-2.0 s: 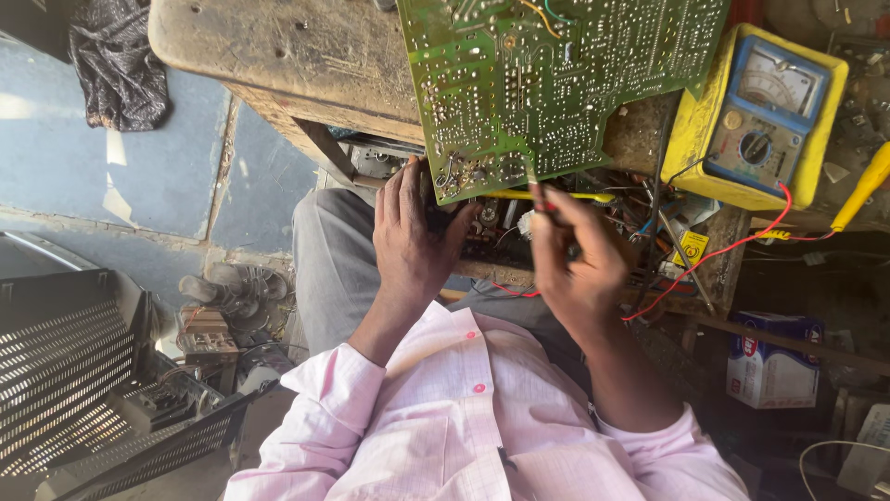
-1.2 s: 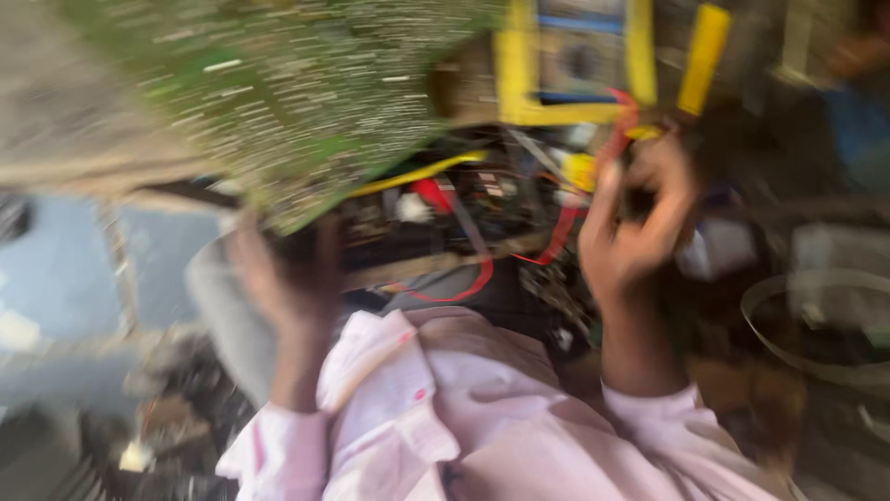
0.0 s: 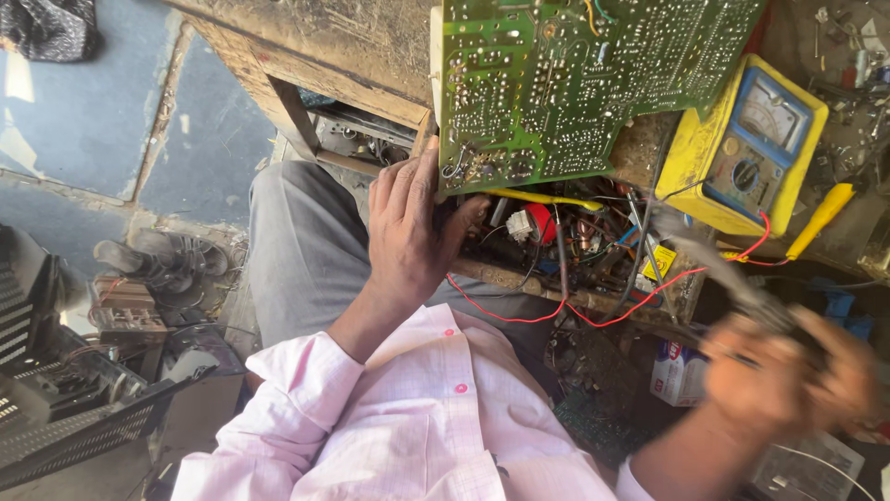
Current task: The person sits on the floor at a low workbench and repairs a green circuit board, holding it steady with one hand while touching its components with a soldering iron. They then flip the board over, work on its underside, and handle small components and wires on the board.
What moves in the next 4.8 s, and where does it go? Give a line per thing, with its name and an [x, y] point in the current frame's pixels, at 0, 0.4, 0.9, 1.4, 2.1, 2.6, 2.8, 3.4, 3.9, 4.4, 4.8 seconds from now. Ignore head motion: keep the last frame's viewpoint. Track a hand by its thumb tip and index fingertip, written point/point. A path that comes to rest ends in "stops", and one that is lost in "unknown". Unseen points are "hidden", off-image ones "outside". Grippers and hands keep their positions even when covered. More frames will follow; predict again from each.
soldering iron: [744, 292] [636, 216] [636, 209] [643, 206] [629, 202] [612, 203] [600, 208] [643, 227] [615, 207] [612, 206] [607, 204]
left hand: [483, 206]/[430, 139] [475, 209]/[434, 149] [485, 205]/[444, 145] [493, 201]/[455, 143] [487, 197]/[455, 140] [481, 192]/[448, 134] [479, 191]/[446, 134] [476, 189]/[439, 132] stops
right hand: [784, 348]/[799, 330] [677, 256]/[683, 242] [671, 242]/[679, 232] [678, 237]/[686, 226] [665, 232]/[667, 219] [644, 234]/[645, 214] [637, 238]/[634, 219] [677, 264]/[681, 251] [645, 243]/[652, 223] [641, 241]/[651, 220] [634, 238]/[642, 218]

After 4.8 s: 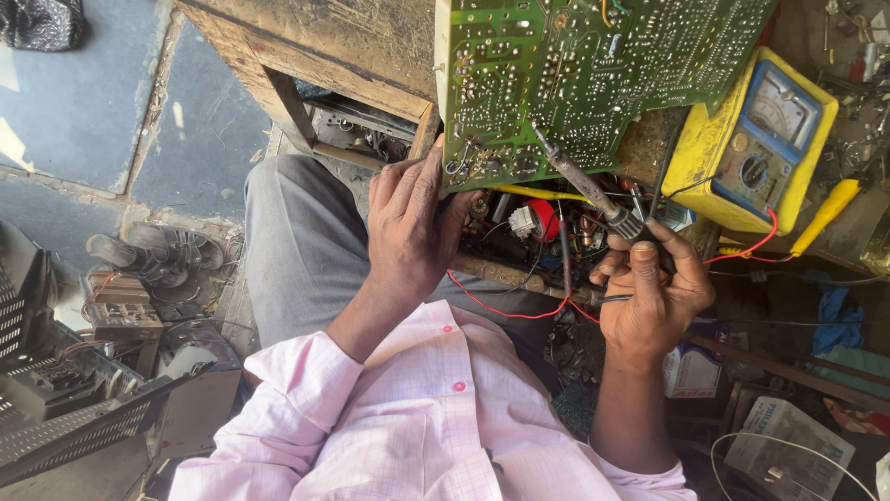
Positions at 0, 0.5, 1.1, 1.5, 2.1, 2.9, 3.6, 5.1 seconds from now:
soldering iron: [613, 212] [616, 213] [617, 216] [615, 209] [614, 209] [616, 211] [686, 247] [625, 208]
right hand: [641, 247]/[649, 226] [646, 248]/[652, 230] [647, 251]/[652, 231] [646, 247]/[652, 226] [639, 244]/[649, 223] [644, 249]/[653, 228] [724, 289]/[721, 271] [660, 241]/[663, 223]

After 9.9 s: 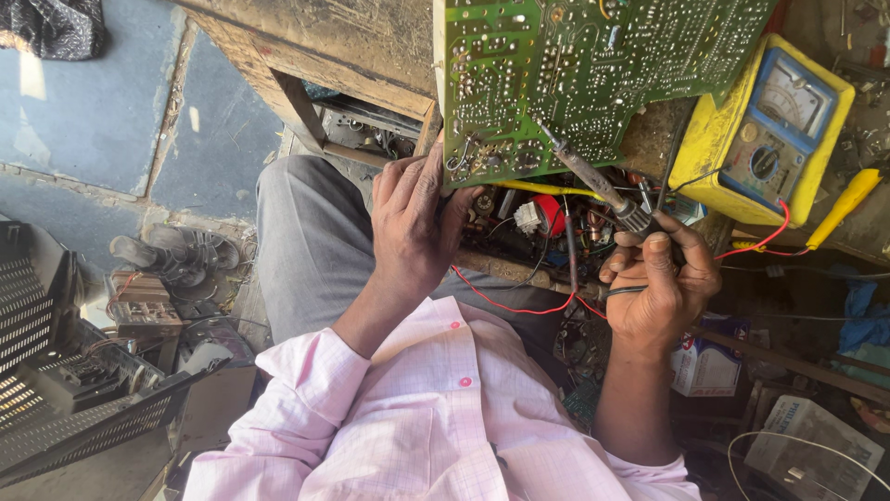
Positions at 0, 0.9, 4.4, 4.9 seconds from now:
green circuit board: [580, 67] [575, 66] [579, 40] [577, 34]
soldering iron: [623, 206] [627, 205] hidden [652, 211]
left hand: [476, 194]/[442, 137] [475, 191]/[441, 136] [436, 182]/[428, 124] [459, 185]/[427, 124]

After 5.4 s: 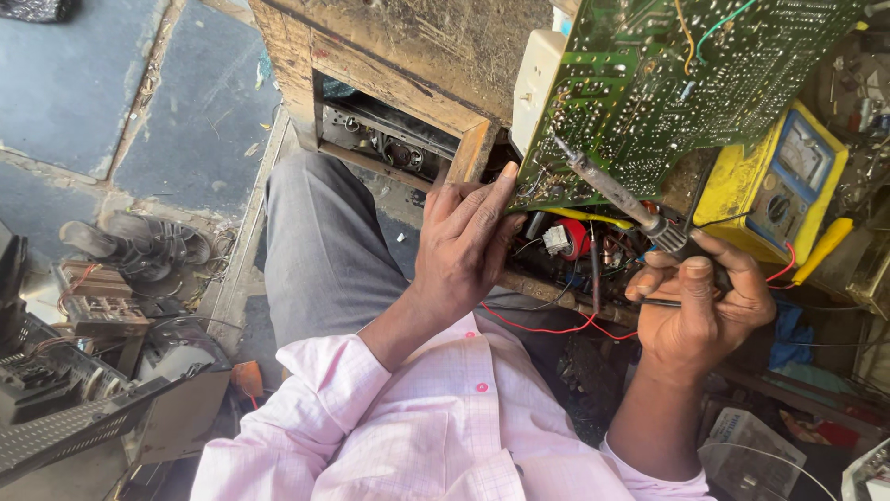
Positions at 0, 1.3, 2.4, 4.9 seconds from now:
green circuit board: [665, 100] [665, 92] [682, 112] [716, 183]
right hand: [694, 259]/[693, 249] [678, 246]/[684, 232] [678, 245]/[684, 230] unknown

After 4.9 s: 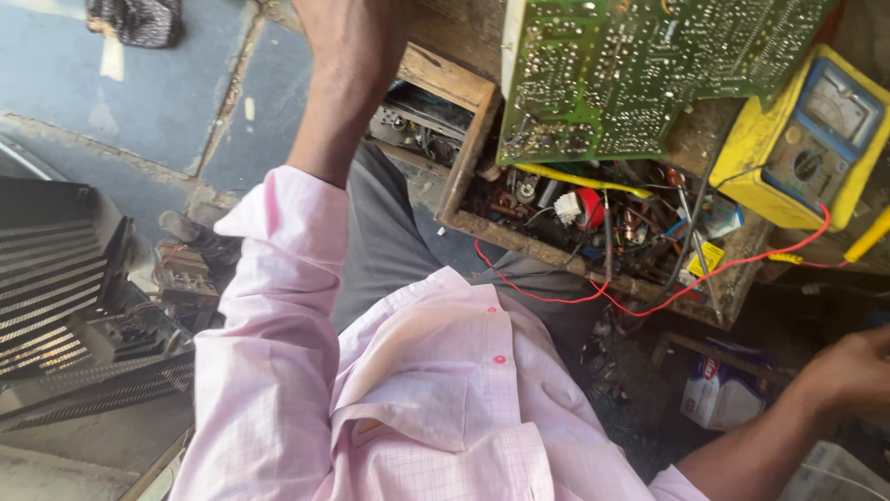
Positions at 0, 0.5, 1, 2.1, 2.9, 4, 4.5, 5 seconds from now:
small dark electronic component: hidden hidden [573, 229] [578, 226] [572, 219] [452, 194] [400, 183] [424, 184]

